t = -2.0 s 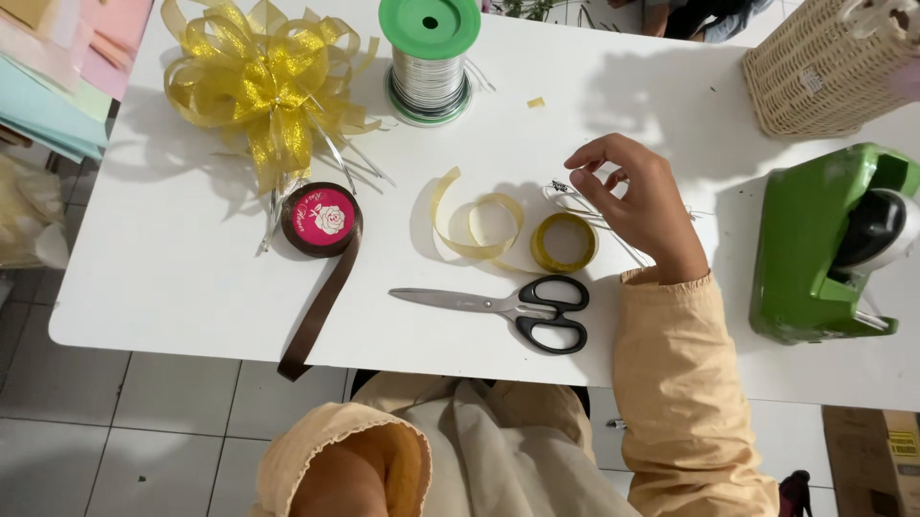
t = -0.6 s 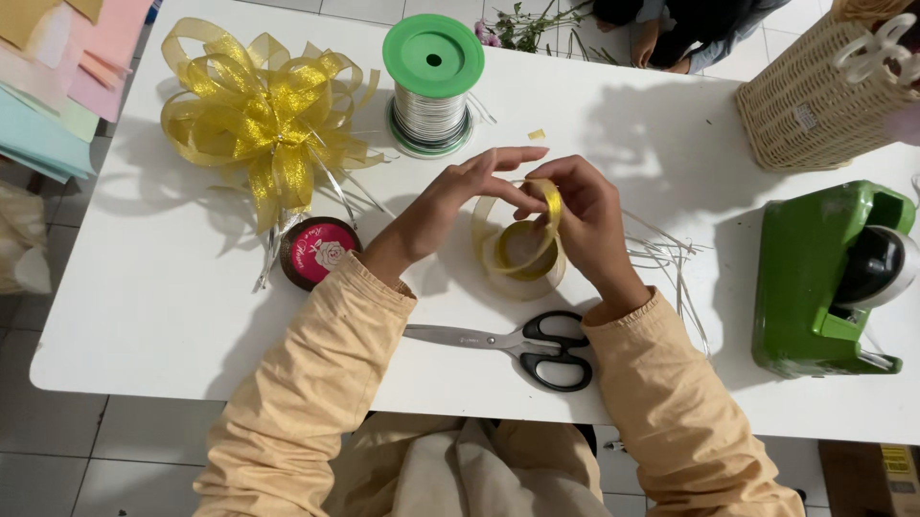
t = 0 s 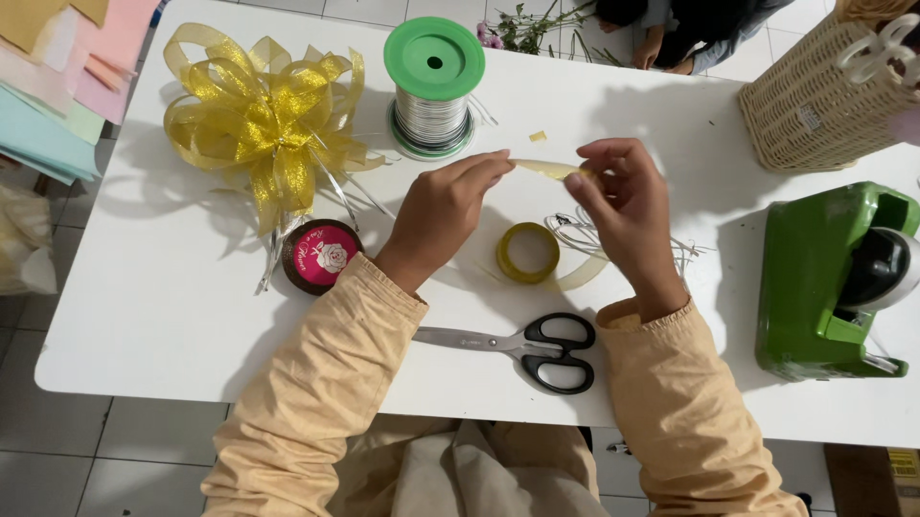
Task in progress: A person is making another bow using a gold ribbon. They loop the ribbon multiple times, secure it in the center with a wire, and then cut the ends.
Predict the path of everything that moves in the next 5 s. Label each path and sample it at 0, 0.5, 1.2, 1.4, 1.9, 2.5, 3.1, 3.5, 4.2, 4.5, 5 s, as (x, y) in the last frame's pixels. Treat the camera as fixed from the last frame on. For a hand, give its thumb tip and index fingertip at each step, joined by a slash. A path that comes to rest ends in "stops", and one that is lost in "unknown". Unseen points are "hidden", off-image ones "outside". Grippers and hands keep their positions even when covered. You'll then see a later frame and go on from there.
sheer gold ribbon strip: (546, 169) (557, 153) (557, 173) (547, 179) (529, 169) (538, 188) (534, 194) (533, 199) (548, 204) (554, 214) (583, 229)
left hand: (488, 172)/(512, 161) (448, 142)/(476, 118) (544, 208)/(539, 148) (549, 217)/(542, 149) (529, 192)/(515, 133) (513, 179)/(491, 132) (533, 200)/(534, 192) (557, 181)/(530, 208) (531, 203)/(523, 199) (534, 211)/(531, 203) (557, 222)/(553, 212)
right hand: (567, 183)/(582, 154) (588, 175)/(596, 178) (542, 202)/(555, 200) (549, 190)/(564, 201) (556, 187)/(573, 186) (549, 187)/(558, 182) (551, 185)/(570, 191) (547, 192)/(572, 189) (644, 163)/(592, 182) (621, 171)/(612, 188) (671, 208)/(670, 228)

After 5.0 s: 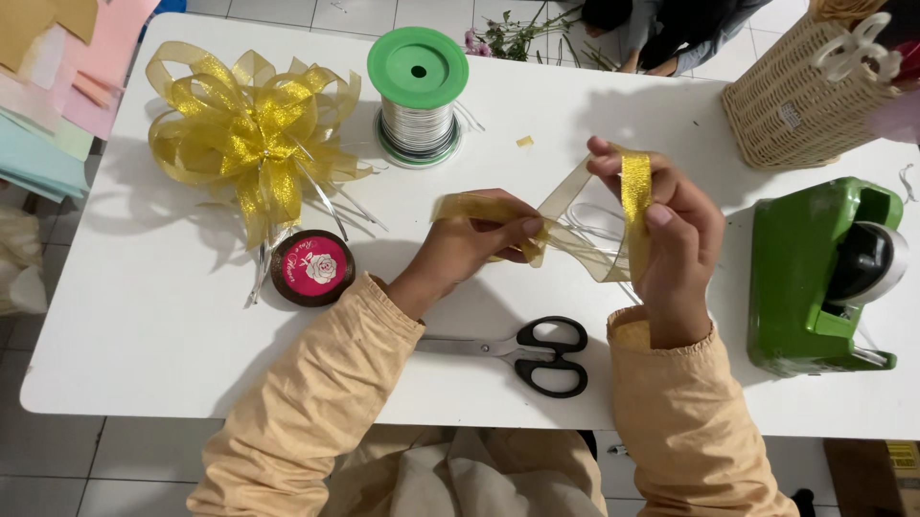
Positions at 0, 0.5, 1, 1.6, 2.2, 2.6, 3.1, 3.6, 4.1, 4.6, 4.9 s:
sheer gold ribbon strip: (568, 233) (587, 247) (559, 235) (506, 226) (495, 244) (528, 196) (552, 224) (552, 245) (527, 209) stops
left hand: (543, 227)/(540, 216) (561, 259)/(561, 245) (546, 248)/(529, 227) (505, 202)/(491, 184) (499, 198)/(477, 175) (518, 212)/(498, 184) (529, 228)/(514, 199) (535, 246)/(525, 219) (528, 216)/(514, 197) (528, 208)/(518, 192) (524, 208)/(519, 201)
right hand: (653, 210)/(653, 230) (690, 215)/(680, 226) (726, 195)/(715, 215) (537, 246)/(533, 239) (522, 268)/(496, 277) (662, 234)/(601, 144) (703, 150)/(694, 143) (684, 174)/(650, 163) (535, 212)/(548, 201) (542, 209)/(554, 201) (537, 216)/(548, 206)

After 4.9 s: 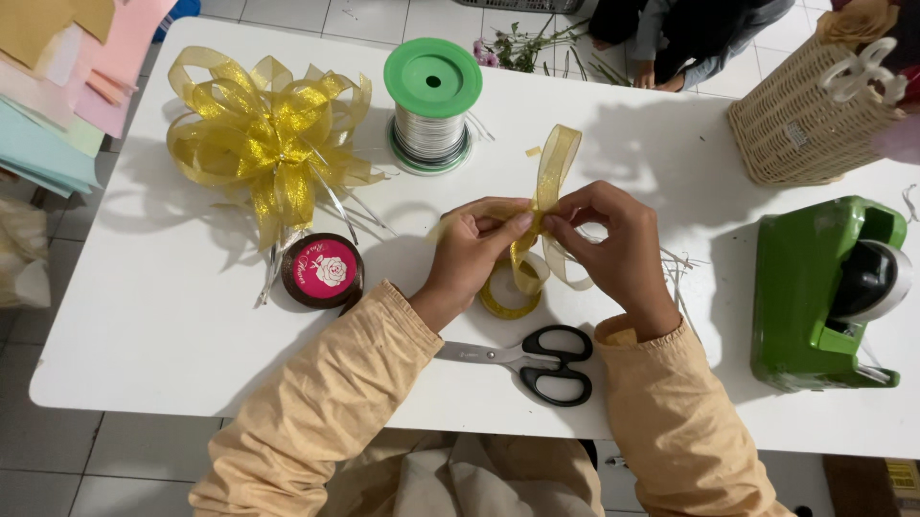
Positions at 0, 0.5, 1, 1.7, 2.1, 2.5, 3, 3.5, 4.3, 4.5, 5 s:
sheer gold ribbon strip: (539, 213) (540, 215) (555, 233) (537, 216) (530, 212) (533, 211) (553, 237) (579, 251) (527, 193) (524, 192) (530, 198)
left hand: (533, 217)/(529, 210) (533, 211)/(527, 207) (538, 230)/(541, 222) (528, 212)/(529, 220) (520, 208)/(522, 204) (528, 208)/(527, 207) (540, 228)/(541, 226) (568, 258)/(570, 251) (517, 195)/(516, 188) (516, 196)/(514, 184) (528, 211)/(525, 195)
right hand: (546, 226)/(558, 216) (561, 209)/(569, 202) (709, 184)/(701, 184) (648, 198)/(647, 202) (532, 226)/(550, 219) (537, 224)/(554, 218) (716, 181)/(708, 181) (746, 191)/(746, 181) (668, 204)/(668, 196) (561, 221)/(569, 215) (541, 210)/(551, 219)

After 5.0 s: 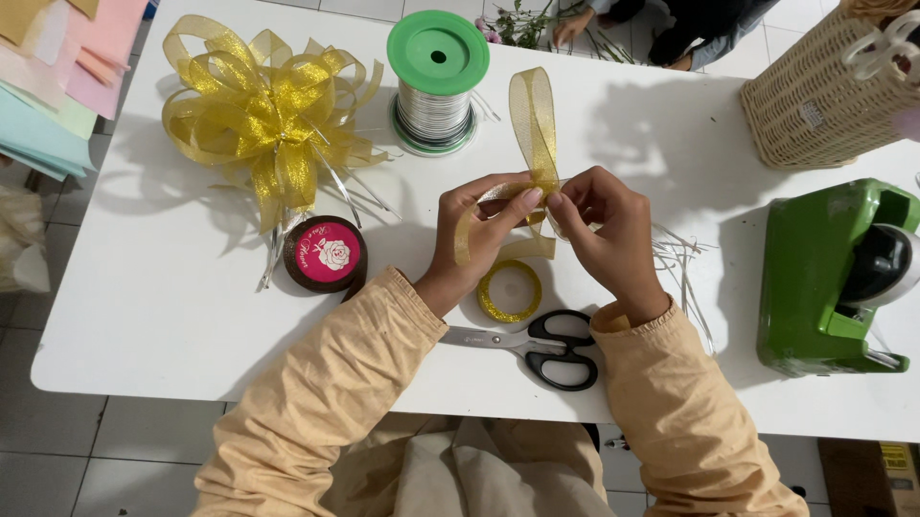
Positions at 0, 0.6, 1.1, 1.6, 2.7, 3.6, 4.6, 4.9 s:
sheer gold ribbon strip: (540, 181) (536, 183) (524, 185) (550, 196) (502, 155) (429, 104) (372, 84) (440, 121)
left hand: (539, 194)/(535, 178) (537, 186)/(534, 178) (521, 180)/(515, 172) (564, 189)/(549, 201) (495, 145)/(492, 156) (427, 107)/(421, 113) (377, 88)/(378, 101) (440, 115)/(438, 126)
right hand: (552, 194)/(562, 202) (548, 200)/(560, 211) (670, 166)/(647, 169) (550, 202)/(565, 193) (507, 224)/(532, 198) (576, 218)/(555, 183) (525, 239)/(517, 239) (540, 238)/(537, 229)

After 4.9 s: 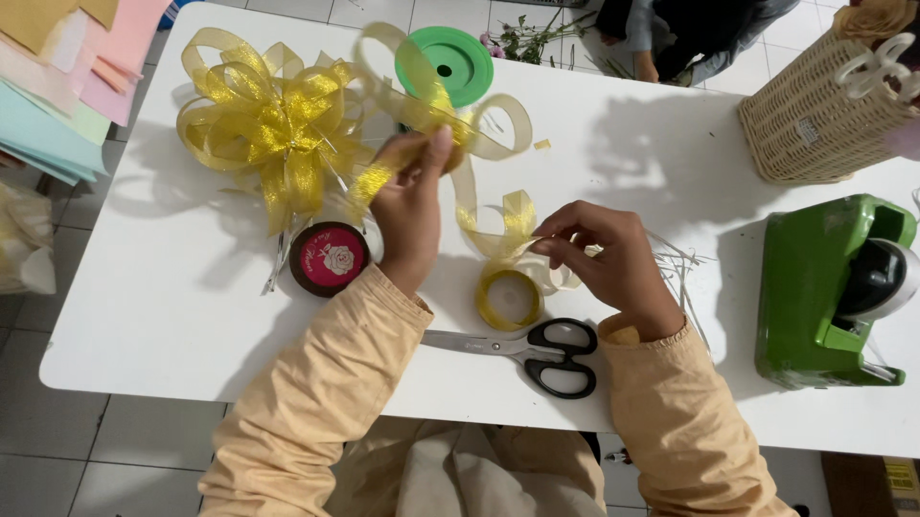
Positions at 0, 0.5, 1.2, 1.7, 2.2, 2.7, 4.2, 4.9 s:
sheer gold ribbon strip: (443, 132) (538, 208) (537, 213) (537, 213) (548, 220) (547, 220) (540, 206) (565, 226)
left hand: (443, 127)/(441, 136) (540, 190)/(528, 218) (547, 198)/(534, 218) (556, 204)/(542, 218) (551, 217)/(546, 220) (556, 191)/(540, 223) (535, 197)/(534, 194) (557, 221)/(555, 216)
right hand: (538, 247)/(535, 238) (556, 208)/(566, 202) (554, 216)/(569, 205) (566, 212)/(566, 202) (554, 220)/(575, 205) (557, 228)/(584, 209) (615, 185)/(603, 169) (565, 213)/(579, 197)

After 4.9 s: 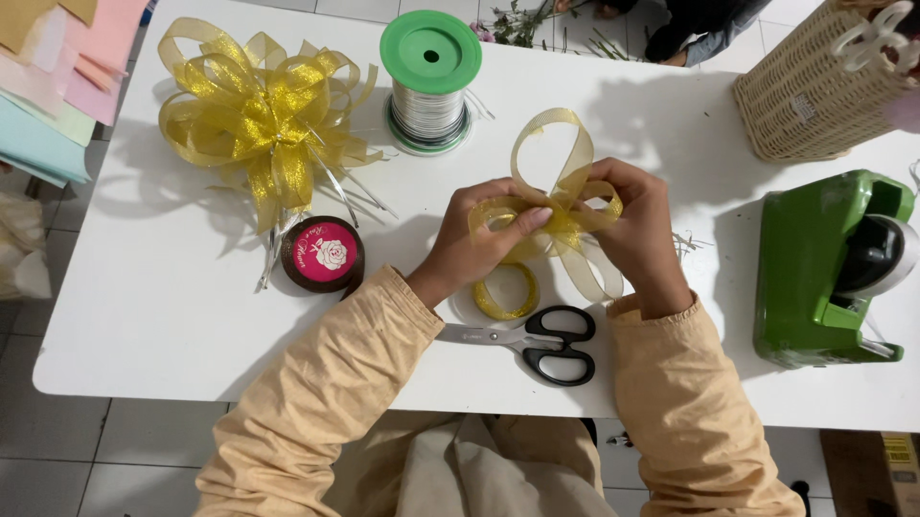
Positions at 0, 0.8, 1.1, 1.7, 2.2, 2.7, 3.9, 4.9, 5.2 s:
sheer gold ribbon strip: (558, 213) (543, 193) stops
left hand: (549, 207)/(548, 203) (528, 191)/(528, 187) (524, 186)/(524, 185) (522, 182)/(519, 184) (523, 188)/(521, 187) (529, 188)/(523, 186) (530, 186)/(524, 188) stops
right hand: (558, 199)/(572, 182) (601, 164)/(595, 170) (565, 188)/(565, 181) (571, 172)/(559, 181) (600, 161)/(585, 172) (554, 186)/(552, 180) (526, 205)/(540, 187) (509, 204)/(531, 203) (516, 201)/(532, 201)

